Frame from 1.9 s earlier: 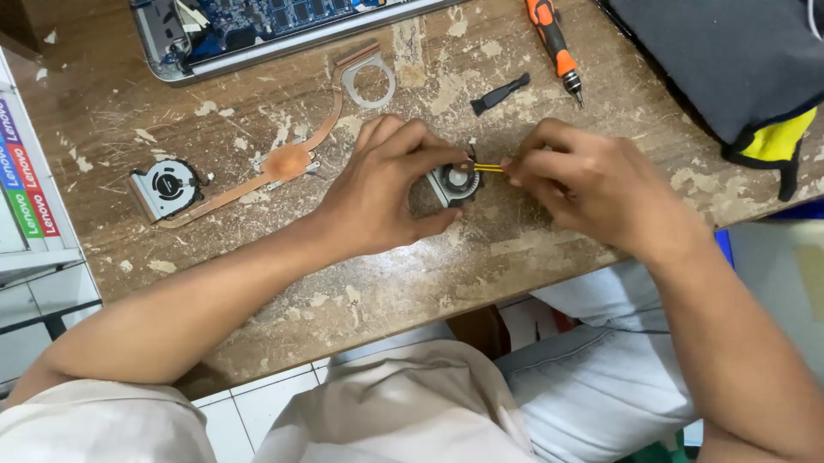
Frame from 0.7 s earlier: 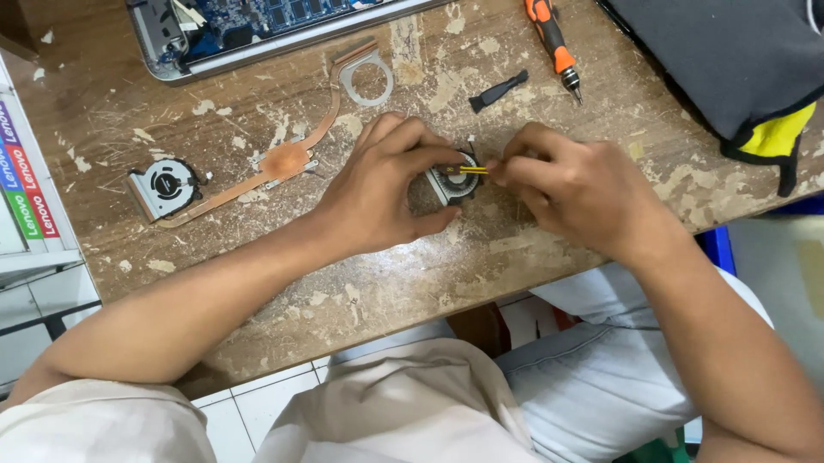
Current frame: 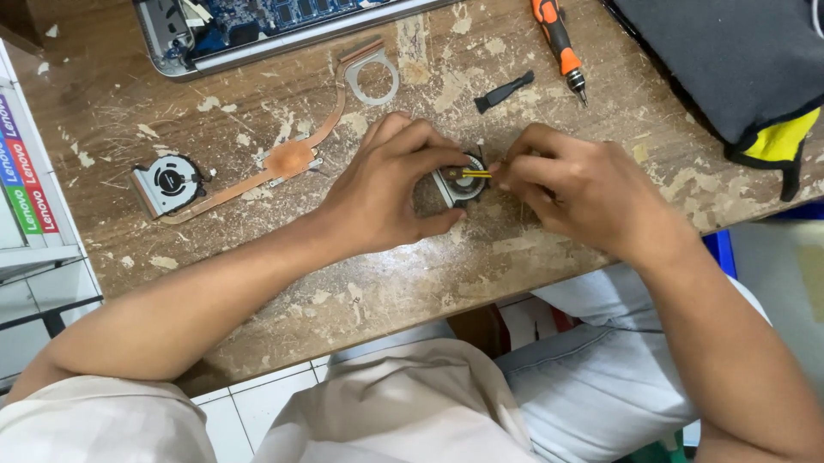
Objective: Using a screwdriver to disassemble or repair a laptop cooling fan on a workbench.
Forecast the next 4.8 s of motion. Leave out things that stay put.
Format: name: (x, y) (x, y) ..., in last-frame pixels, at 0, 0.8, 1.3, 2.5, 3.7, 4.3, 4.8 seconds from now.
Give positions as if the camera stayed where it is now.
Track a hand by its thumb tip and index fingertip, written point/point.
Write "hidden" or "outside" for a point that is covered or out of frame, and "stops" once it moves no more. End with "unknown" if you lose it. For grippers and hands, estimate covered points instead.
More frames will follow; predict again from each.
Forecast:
yellow toothbrush: (485, 174) (508, 177) (507, 172) (504, 181) (485, 191) (486, 175) (473, 199)
right hand: (511, 180)/(504, 180) (534, 188)/(534, 188) (535, 184)/(531, 185) (535, 188)/(529, 188) (524, 194)/(511, 193) (487, 176)/(478, 183) (504, 204)/(500, 203)

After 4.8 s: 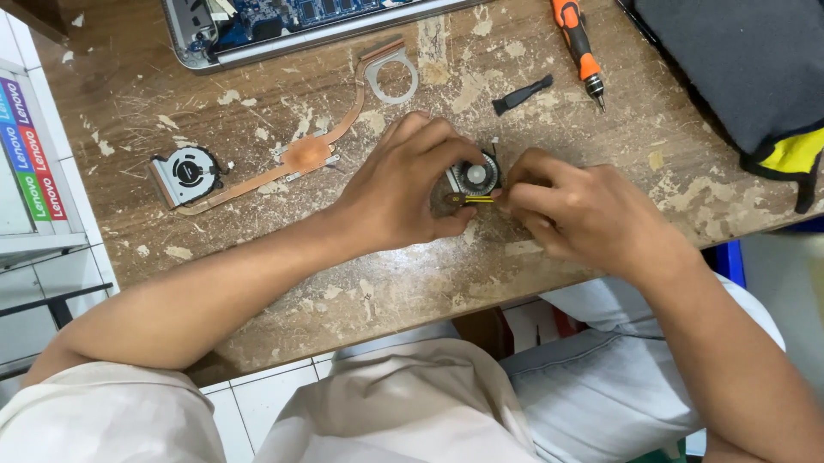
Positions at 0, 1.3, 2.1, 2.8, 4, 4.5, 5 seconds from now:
yellow toothbrush: (487, 199) (514, 189) (486, 161) (482, 201) (483, 197) (503, 183) (511, 187)
left hand: (472, 223)/(478, 165) (471, 219)/(480, 160) (467, 219)/(481, 147) stops
right hand: (518, 205)/(514, 204) (540, 195)/(534, 195) (510, 165)/(506, 169) (511, 210)/(507, 206) (512, 207)/(507, 201) (508, 195)/(514, 190) (535, 198)/(533, 194)

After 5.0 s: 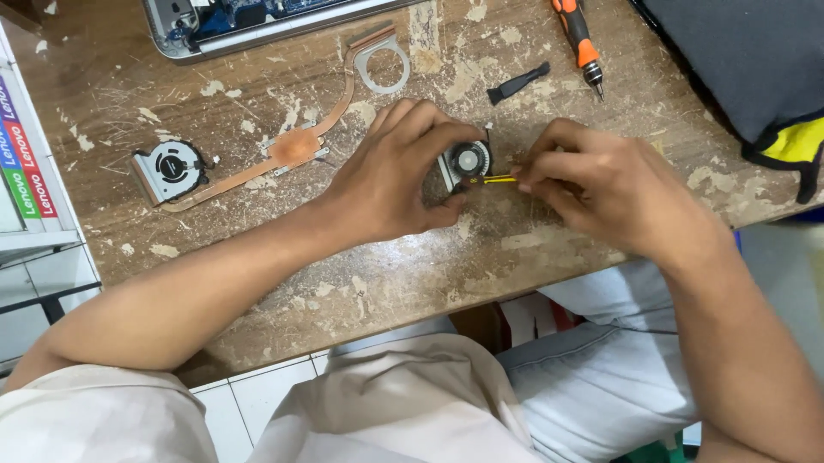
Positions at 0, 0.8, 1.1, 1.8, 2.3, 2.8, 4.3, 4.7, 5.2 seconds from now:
yellow toothbrush: (507, 179) (485, 141) (475, 149) (480, 190) (475, 178) (469, 153) (487, 195) (483, 182) (494, 155)
right hand: (532, 191)/(530, 186) (508, 145)/(500, 150) (501, 156)/(499, 163) (509, 196)/(500, 197) (502, 179)/(499, 183) (494, 156)/(489, 161) (507, 205)/(505, 205) (512, 191)/(506, 189) (530, 155)/(515, 163)

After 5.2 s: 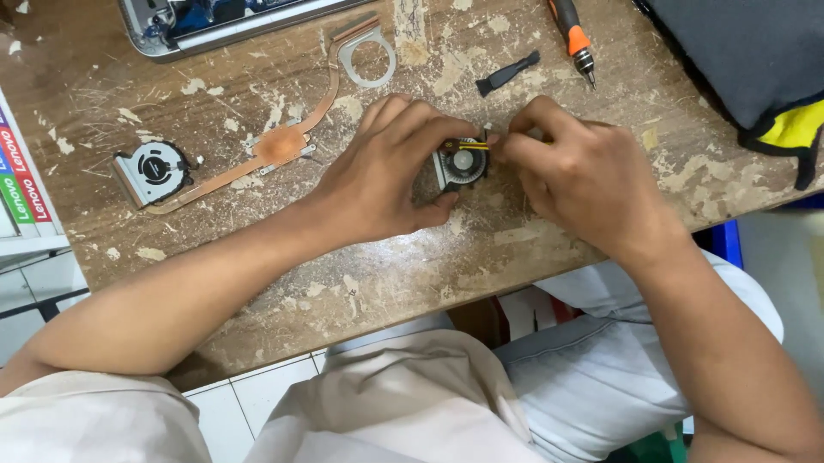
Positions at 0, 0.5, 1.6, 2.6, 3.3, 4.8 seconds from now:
open black and silver laptop cooling fan: (461, 162) (460, 160) (457, 154) (456, 155) (455, 156) (451, 146)
yellow toothbrush: (483, 147) (513, 148) (471, 166) (496, 134) (459, 140) (456, 137)
left hand: (452, 200)/(468, 134) (454, 202)/(470, 137) (450, 201)/(467, 135) (450, 196)/(468, 135) (446, 197)/(466, 131) (461, 189)/(459, 116)
right hand: (520, 146)/(505, 154) (531, 161)/(524, 158) (503, 170)/(496, 178) (517, 140)/(510, 142) (479, 141)/(474, 146) (473, 143)/(473, 143)

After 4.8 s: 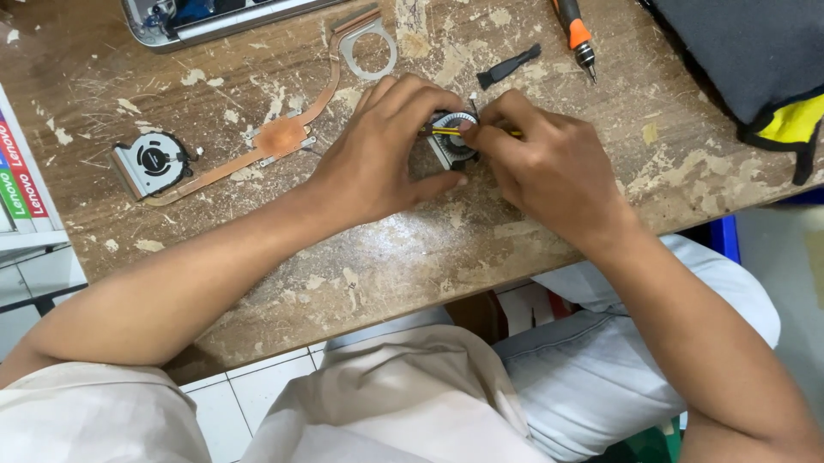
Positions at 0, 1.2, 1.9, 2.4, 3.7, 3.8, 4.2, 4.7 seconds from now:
open black and silver laptop cooling fan: (453, 139) (460, 137) (462, 139) (460, 140) (463, 161) (463, 163) (465, 157) (465, 146)
yellow toothbrush: (458, 130) (481, 161) (493, 159) (512, 107) (526, 101) stops
small black brush tool: (509, 66) (509, 66) (509, 66) (509, 66) (534, 100) (530, 130) (517, 148) (524, 129)
left hand: (462, 182)/(461, 109) (461, 183)/(462, 114) (463, 187)/(464, 116) (463, 182)/(465, 111) (457, 190)/(465, 132) (458, 193)/(468, 136) (452, 183)/(477, 129) (443, 148)/(466, 105)
right hand: (475, 135)/(475, 136) (507, 169)/(509, 167) (514, 164)/(509, 162) (527, 103)/(527, 95) (539, 100)/(548, 92) (534, 125)/(532, 121) (506, 151)/(508, 138) (515, 150)/(535, 126)

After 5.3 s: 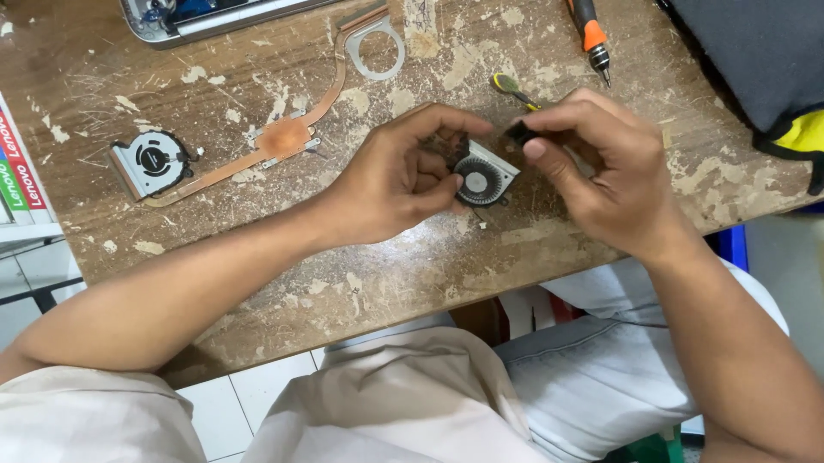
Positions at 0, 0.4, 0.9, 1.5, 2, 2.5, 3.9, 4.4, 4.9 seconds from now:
open black and silver laptop cooling fan: (483, 176) (486, 174) (486, 175) (479, 175) (475, 167) (478, 169) (473, 160) (473, 182) (476, 163)
small black brush tool: (524, 131) (523, 151) (531, 156) (525, 164) (522, 151) (520, 143) (525, 149) (482, 159) (516, 139)
left hand: (463, 189)/(484, 142) (462, 191)/(483, 151) (465, 178)/(490, 150) (465, 169)/(489, 143) (459, 157)/(484, 134) (468, 159)/(490, 137) (461, 147)/(478, 134) (472, 166)/(493, 142) (468, 214)/(491, 126)
right hand: (527, 149)/(528, 130) (514, 153)/(508, 140) (508, 165)/(520, 137) (511, 176)/(512, 168) (505, 166)/(503, 149) (498, 160)/(516, 135) (506, 155)/(513, 147) (494, 157)/(491, 148) (509, 144)/(512, 134)

